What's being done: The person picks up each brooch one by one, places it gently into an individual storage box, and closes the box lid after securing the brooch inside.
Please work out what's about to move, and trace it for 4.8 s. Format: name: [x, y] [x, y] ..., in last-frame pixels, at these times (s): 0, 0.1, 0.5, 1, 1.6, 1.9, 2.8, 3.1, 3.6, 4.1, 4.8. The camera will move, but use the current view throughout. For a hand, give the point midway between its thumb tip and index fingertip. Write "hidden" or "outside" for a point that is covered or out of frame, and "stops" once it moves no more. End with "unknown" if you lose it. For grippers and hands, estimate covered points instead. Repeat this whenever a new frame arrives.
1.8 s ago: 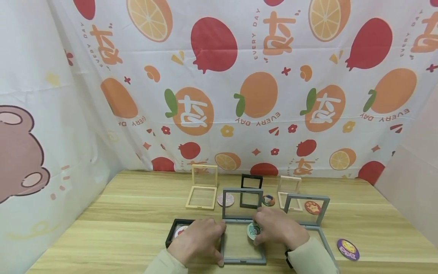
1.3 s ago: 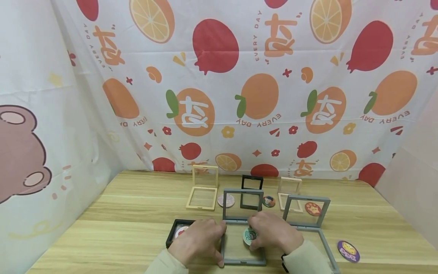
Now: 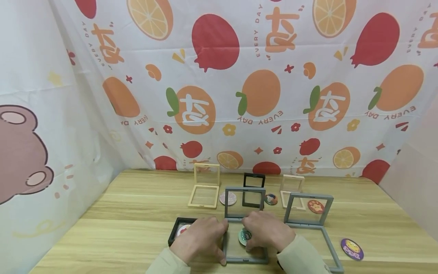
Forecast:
left hand: [214, 249] [214, 249] [212, 252] [212, 253] [214, 249] [214, 247] [218, 193] [219, 190] [218, 186] [221, 189] [220, 195]
right hand: [237, 244] [236, 244] [234, 243] [233, 243] [233, 240] [246, 230] [247, 194] [247, 191] [247, 190] [246, 194] [246, 195]

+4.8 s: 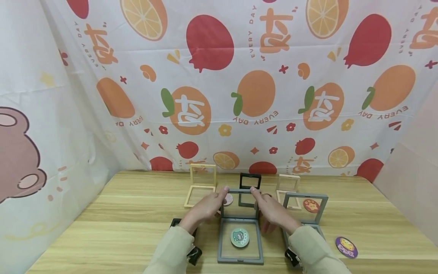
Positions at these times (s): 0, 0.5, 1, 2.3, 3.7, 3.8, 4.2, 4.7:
gray hinged display box: [240, 229] [240, 230] [240, 232] [240, 235] [240, 239] stops
left hand: [216, 195] [216, 197] [217, 201] [216, 211] [218, 220] [218, 220] [217, 223] [216, 227]
right hand: [242, 195] [242, 196] [243, 206] [243, 214] [241, 221] [241, 221] [241, 225] [241, 227]

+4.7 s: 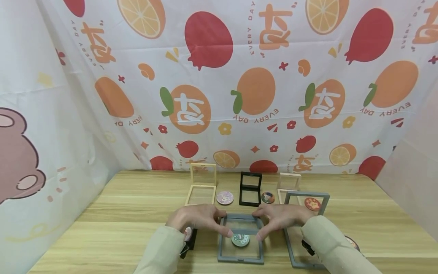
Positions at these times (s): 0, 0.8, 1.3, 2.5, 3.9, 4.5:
left hand: [217, 226] [217, 228] [217, 230] [217, 234] [216, 243] [216, 243]
right hand: [242, 226] [242, 227] [242, 229] [241, 234] [241, 245] [241, 247]

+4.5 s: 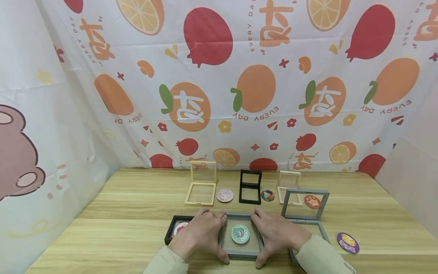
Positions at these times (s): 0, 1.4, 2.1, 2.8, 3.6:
left hand: [216, 241] [215, 239] [231, 228] [254, 240] [268, 245]
right hand: [241, 245] [240, 241] [248, 227] [269, 229] [288, 226]

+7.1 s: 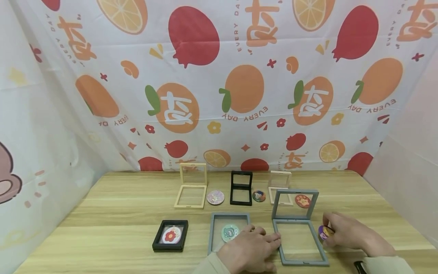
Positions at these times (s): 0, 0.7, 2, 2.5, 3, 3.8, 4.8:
purple and yellow round brooch: [326, 233] [307, 232] [299, 235] stops
right hand: [313, 237] [293, 238] [285, 240] [284, 240] [283, 241] [297, 229] [305, 203]

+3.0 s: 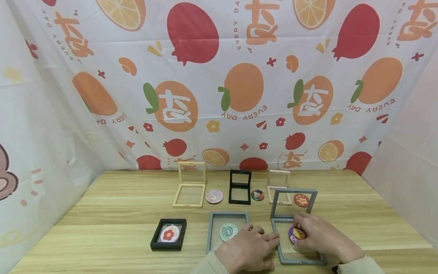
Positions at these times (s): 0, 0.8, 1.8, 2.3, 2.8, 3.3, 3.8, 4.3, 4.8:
right hand: [281, 240] [296, 228] [303, 202] [307, 192] [305, 190] [303, 192] [300, 196] [299, 202] [299, 204]

